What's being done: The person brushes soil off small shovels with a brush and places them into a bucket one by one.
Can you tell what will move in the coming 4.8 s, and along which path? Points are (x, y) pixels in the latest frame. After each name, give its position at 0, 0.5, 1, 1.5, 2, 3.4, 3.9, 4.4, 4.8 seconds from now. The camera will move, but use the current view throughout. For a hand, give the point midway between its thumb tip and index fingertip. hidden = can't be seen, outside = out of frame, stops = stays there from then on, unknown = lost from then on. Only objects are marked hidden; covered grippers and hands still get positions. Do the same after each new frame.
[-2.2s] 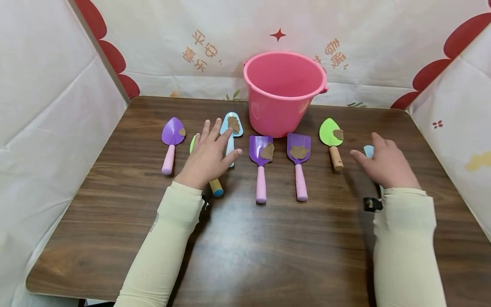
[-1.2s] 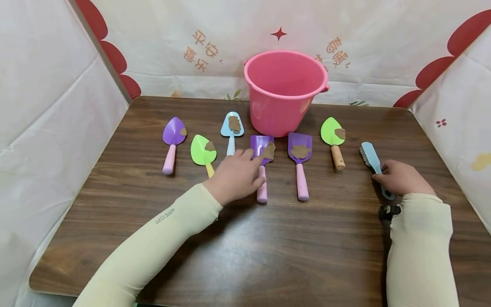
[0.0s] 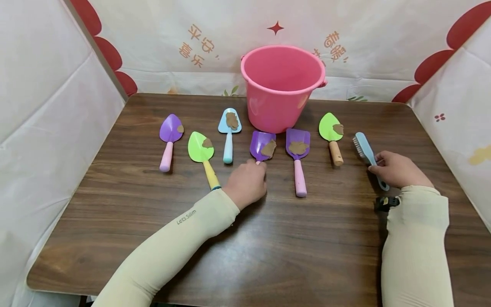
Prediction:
light blue brush: (371, 157) (370, 146) (328, 127) (279, 142) (267, 152) (273, 149) (276, 147) stops
purple square shovel with pink handle: (260, 158) (255, 145) (254, 150) (255, 154) (252, 154) (255, 156) stops
left hand: (269, 179) (257, 164) (255, 171) (255, 175) (254, 174) (255, 178) stops
right hand: (381, 166) (381, 157) (352, 141) (305, 149) (291, 157) (297, 155) (300, 154) stops

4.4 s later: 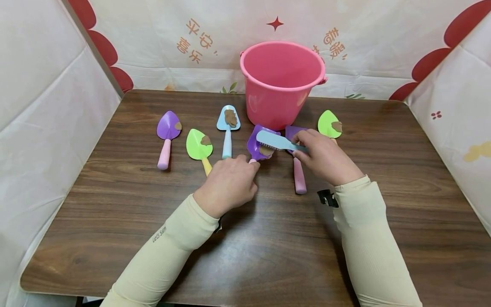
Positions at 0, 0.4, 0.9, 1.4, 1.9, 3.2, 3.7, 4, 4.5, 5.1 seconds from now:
light blue brush: (284, 143) (284, 142) (279, 145) (279, 149) (280, 147) (276, 151) (282, 145) (277, 146) (281, 146) (277, 148)

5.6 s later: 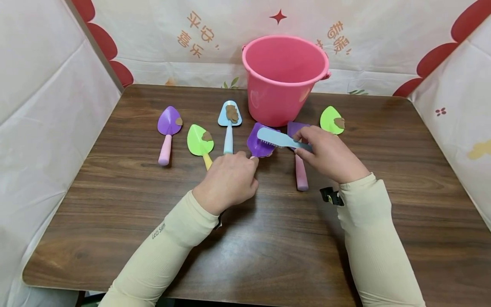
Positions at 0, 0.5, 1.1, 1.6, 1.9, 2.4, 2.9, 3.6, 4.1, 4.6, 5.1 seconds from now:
light blue brush: (285, 141) (287, 137) (284, 142) (285, 140) (290, 134) (302, 125) (305, 122) (308, 120) (309, 120) (310, 116) (284, 139)
purple square shovel with pink handle: (255, 153) (255, 152) (255, 152) (255, 152) (257, 154) (258, 154) (258, 151) (260, 145) (259, 144) (264, 141) (264, 146)
left hand: (256, 175) (256, 175) (256, 175) (257, 175) (257, 176) (257, 176) (261, 177) (259, 172) (260, 169) (263, 163) (265, 165)
right hand: (303, 149) (305, 146) (303, 150) (304, 147) (309, 142) (320, 133) (324, 131) (326, 130) (327, 129) (328, 127) (306, 146)

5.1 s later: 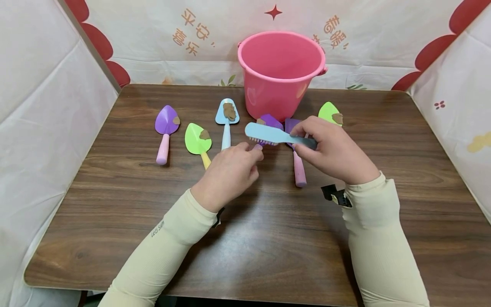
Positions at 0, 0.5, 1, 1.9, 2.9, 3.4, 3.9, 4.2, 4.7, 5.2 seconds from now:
light blue brush: (281, 136) (281, 133) (288, 128) (294, 119) (285, 125) (288, 123) (292, 117) (281, 132) (290, 121) (286, 127)
right hand: (302, 143) (301, 141) (306, 136) (316, 127) (305, 134) (307, 131) (310, 126) (303, 138) (310, 130) (306, 136)

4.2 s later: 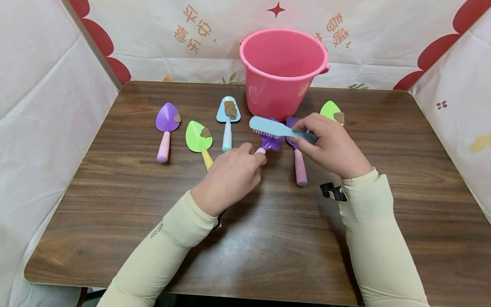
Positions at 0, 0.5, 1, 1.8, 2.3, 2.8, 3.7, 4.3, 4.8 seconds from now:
light blue brush: (283, 130) (292, 120) (288, 126) (290, 124) (284, 131) (284, 125) (297, 122) (308, 119) (309, 120)
purple square shovel with pink handle: (265, 146) (265, 144) (266, 144) (267, 144) (265, 145) (262, 146) (252, 140) (234, 79) (265, 33)
left hand: (265, 168) (266, 167) (266, 167) (267, 168) (266, 168) (259, 168) (253, 162) (232, 99) (267, 48)
right hand: (305, 137) (312, 129) (308, 135) (310, 134) (308, 138) (307, 134) (319, 129) (331, 128) (334, 130)

